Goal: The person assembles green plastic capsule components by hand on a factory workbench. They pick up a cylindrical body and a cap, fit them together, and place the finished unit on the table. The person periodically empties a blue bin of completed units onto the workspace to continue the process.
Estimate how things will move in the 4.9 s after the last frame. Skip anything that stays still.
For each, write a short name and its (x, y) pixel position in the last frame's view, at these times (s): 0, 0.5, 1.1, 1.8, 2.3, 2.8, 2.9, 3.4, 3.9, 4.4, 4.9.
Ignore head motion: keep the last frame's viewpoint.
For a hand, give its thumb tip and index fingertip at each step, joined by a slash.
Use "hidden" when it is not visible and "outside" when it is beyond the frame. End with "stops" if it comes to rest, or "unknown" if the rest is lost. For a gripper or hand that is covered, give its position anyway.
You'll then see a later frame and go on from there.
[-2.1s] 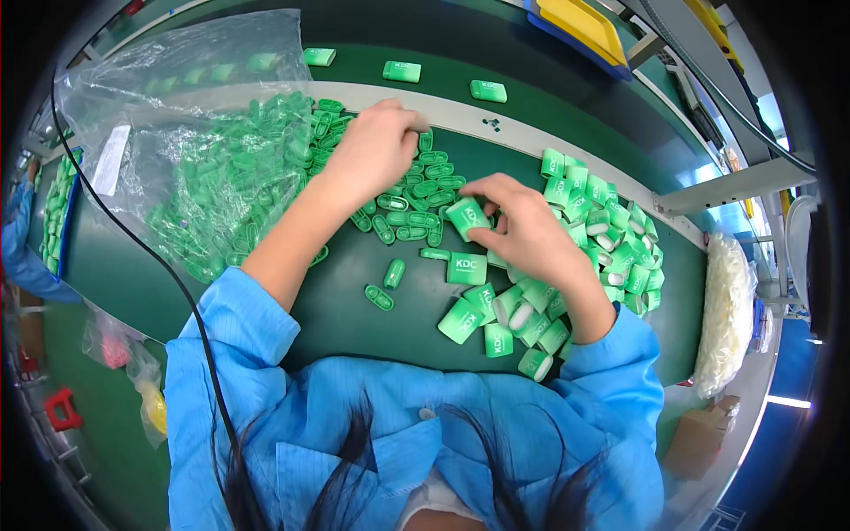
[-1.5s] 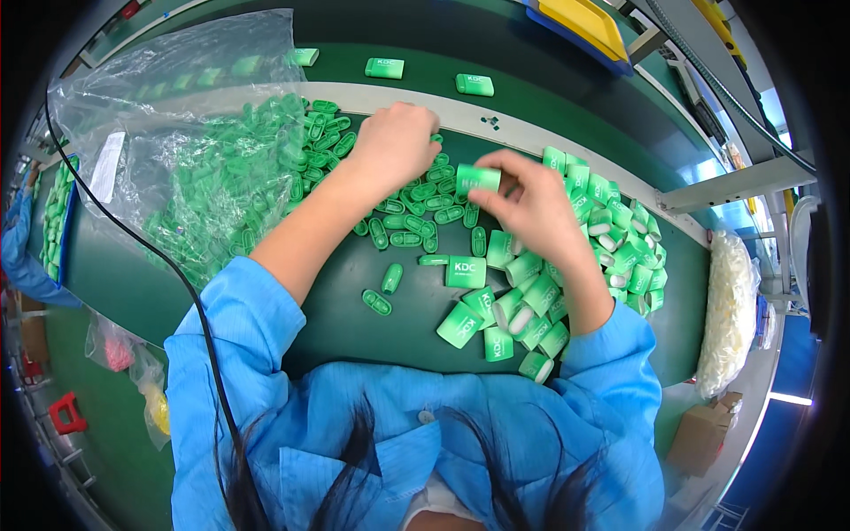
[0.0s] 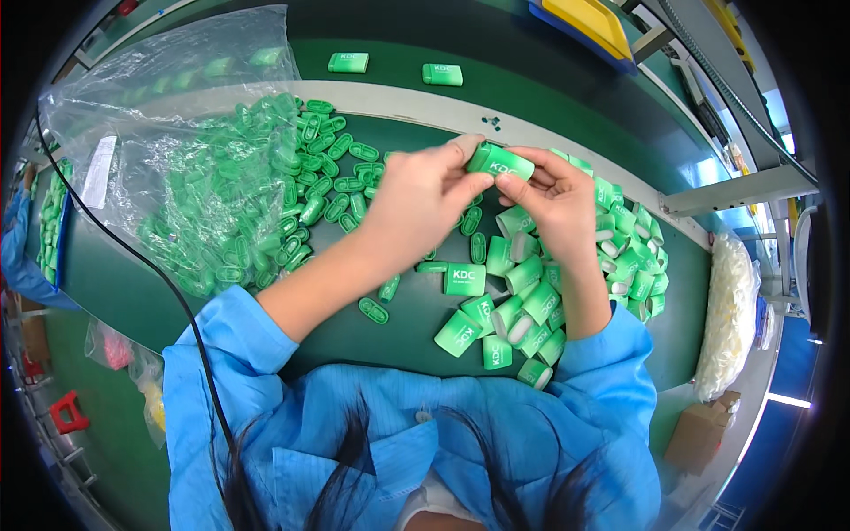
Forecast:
green KDC capsule body: (503, 163) (491, 147) (484, 93) stops
green KDC capsule body: (465, 279) (465, 279) (465, 279) (505, 162) (507, 174) (503, 172) (500, 173) (492, 168) (517, 100) (499, 97) (499, 97)
green KDC capsule body: (515, 222) (515, 222) (515, 222) (515, 222) (515, 222) (515, 222) (515, 222) (515, 222) (515, 222) (495, 213) (508, 173)
green oval cap: hidden hidden (379, 142) (465, 136) (477, 164) (481, 163) (481, 163) hidden hidden hidden hidden
left hand: (485, 181)/(479, 145) (470, 178)/(469, 131) (363, 152)/(372, 133) (466, 148)/(473, 140) (476, 180)/(474, 157) (474, 200)/(472, 149) (475, 208)/(468, 146) (479, 197)/(471, 142) (403, 156)/(409, 137) (465, 155)/(472, 138) (467, 160)/(473, 145)
right hand: (501, 180)/(502, 153) (497, 160)/(502, 139) (490, 187)/(496, 171) (500, 168)/(503, 140) (500, 185)/(497, 160) (500, 182)/(503, 160) (496, 183)/(507, 158) (495, 177)/(505, 152) (528, 96)/(543, 84) (489, 218)/(495, 192) (508, 183)/(509, 162)

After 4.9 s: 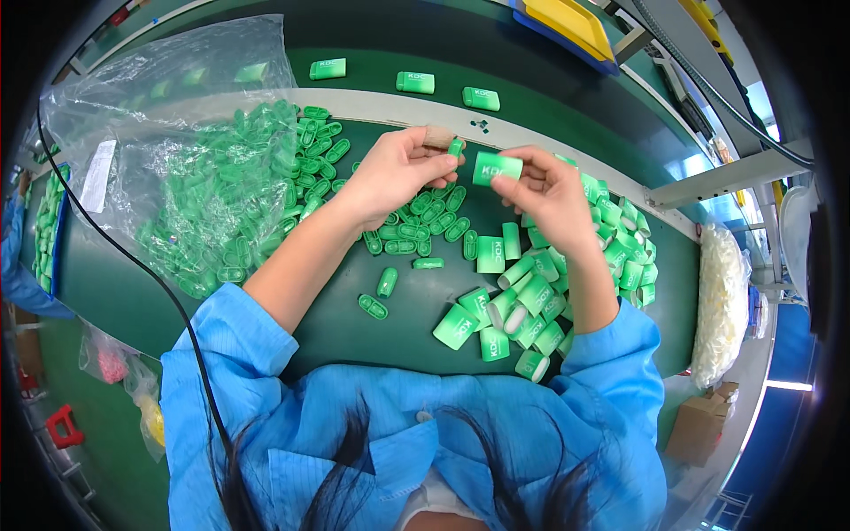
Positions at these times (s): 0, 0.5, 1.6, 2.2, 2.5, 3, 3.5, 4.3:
green KDC capsule body: (497, 170) (502, 167) (500, 99) (483, 97) stops
green KDC capsule body: (490, 255) (490, 255) (490, 255) (490, 255) (490, 255) (474, 226) (498, 184) (495, 171)
green oval cap: (456, 147) (471, 161) hidden hidden hidden hidden hidden hidden
green oval cap: hidden hidden hidden hidden (394, 159) (451, 154) (455, 155) (468, 166)
left hand: (458, 161)/(463, 148) (469, 175)/(470, 150) (367, 175)/(378, 158) (358, 149)/(360, 140) (385, 172)/(383, 157) (455, 160)/(459, 143) (455, 165)/(460, 155) (465, 181)/(469, 152)
right hand: (497, 181)/(497, 162) (495, 177)/(493, 156) (518, 98)/(528, 92) (513, 237)/(528, 211) (492, 231)/(495, 212) (478, 254)/(475, 203) (485, 202)/(494, 174) (485, 187)/(486, 164)

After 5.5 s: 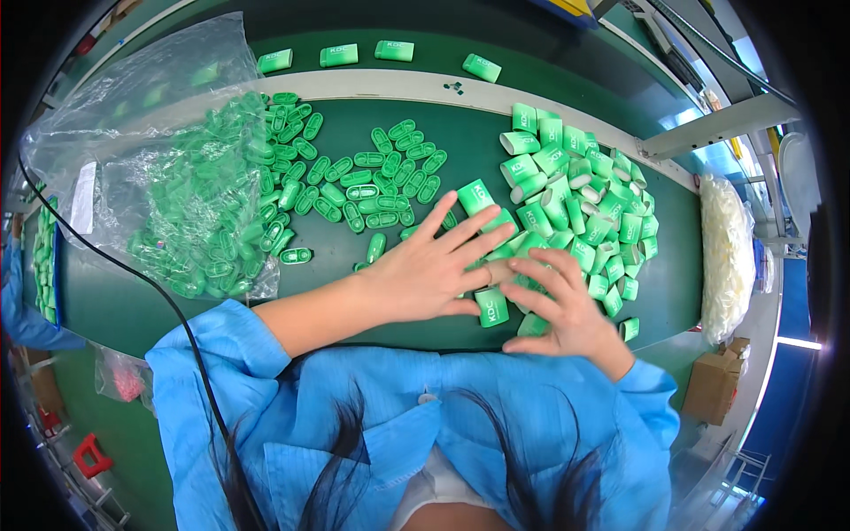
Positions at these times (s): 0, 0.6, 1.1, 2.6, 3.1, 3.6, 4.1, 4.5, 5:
green KDC capsule body: (525, 118) (525, 118) (525, 109) (461, 86) (470, 43) (456, 44) stops
green KDC capsule body: (477, 199) (477, 199) (477, 199) (477, 199) (477, 199) (444, 150) (458, 94) (492, 88) (462, 96)
bunch of green capsule bodies: (522, 272) (514, 239) stops
left hand: (474, 314)/(511, 261) (408, 123)/(411, 108) (425, 107)/(428, 90) (430, 108)/(433, 79) (408, 100)/(408, 71) (415, 125)/(422, 101) (422, 113)/(427, 102) (445, 150)/(444, 134) (426, 110)/(428, 92)
right hand: (509, 335)/(511, 282) (470, 337)/(463, 303) (516, 112)/(522, 98) (461, 112)/(465, 92) (473, 53)/(484, 44) (472, 146)/(476, 125) (472, 113)/(474, 96) (490, 109)/(494, 91) (471, 118)/(471, 101)

